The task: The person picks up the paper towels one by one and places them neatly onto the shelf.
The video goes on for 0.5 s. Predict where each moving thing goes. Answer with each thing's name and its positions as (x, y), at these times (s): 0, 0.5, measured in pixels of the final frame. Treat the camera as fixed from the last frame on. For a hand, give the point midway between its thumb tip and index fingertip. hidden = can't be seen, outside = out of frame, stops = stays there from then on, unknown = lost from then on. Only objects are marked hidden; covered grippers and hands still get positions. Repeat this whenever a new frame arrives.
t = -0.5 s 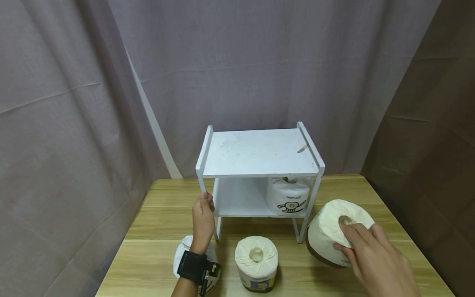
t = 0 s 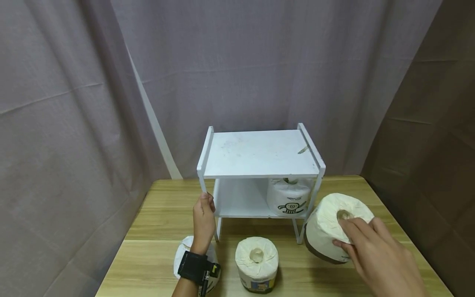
cream-wrapped paper roll with cartoon print and brown base: (338, 229) (333, 218)

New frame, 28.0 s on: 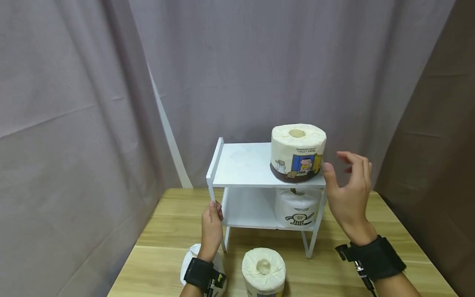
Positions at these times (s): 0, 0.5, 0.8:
right hand: (339, 159) (342, 182) (339, 193)

